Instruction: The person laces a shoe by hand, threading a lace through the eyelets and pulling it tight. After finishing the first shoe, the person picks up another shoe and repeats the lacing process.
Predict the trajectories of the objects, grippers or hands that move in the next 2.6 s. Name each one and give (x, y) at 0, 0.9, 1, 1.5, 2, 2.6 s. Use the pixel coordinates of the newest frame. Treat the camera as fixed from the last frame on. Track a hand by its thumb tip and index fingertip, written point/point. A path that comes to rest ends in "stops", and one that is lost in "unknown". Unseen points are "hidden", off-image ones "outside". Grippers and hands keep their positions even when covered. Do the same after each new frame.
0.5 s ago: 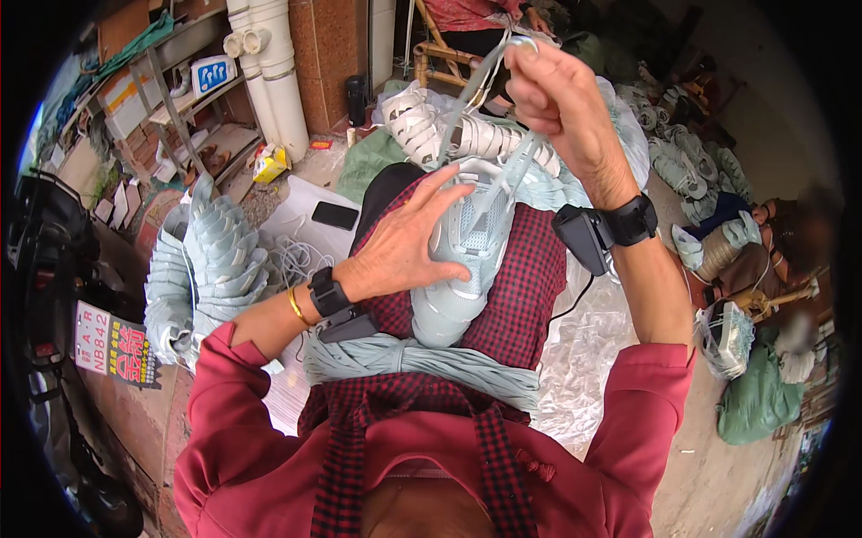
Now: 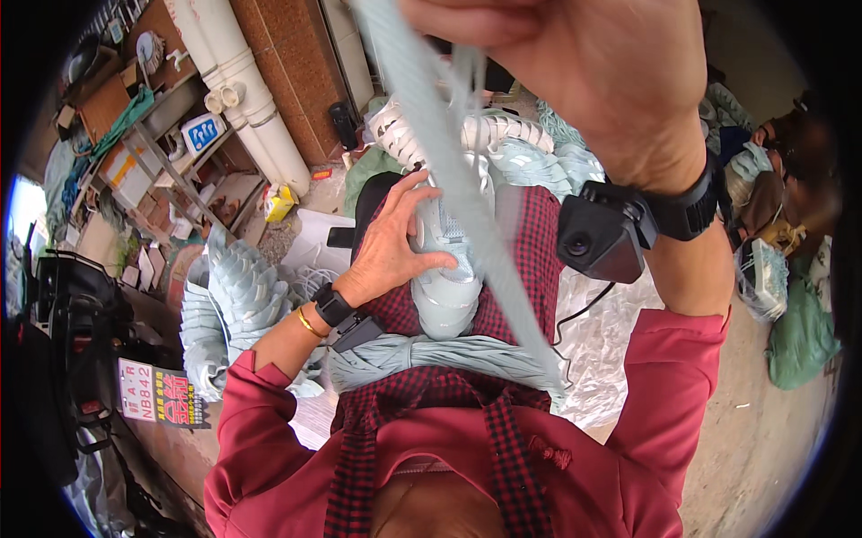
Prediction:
light blue shoelace: (437, 116) (422, 122) (434, 131) (489, 172) (448, 229) (450, 230)
left hand: (449, 266)/(435, 195) (453, 249)/(460, 232) (430, 210)/(431, 194) (430, 259)/(420, 256) (260, 191)/(275, 187) (370, 219)/(363, 210)

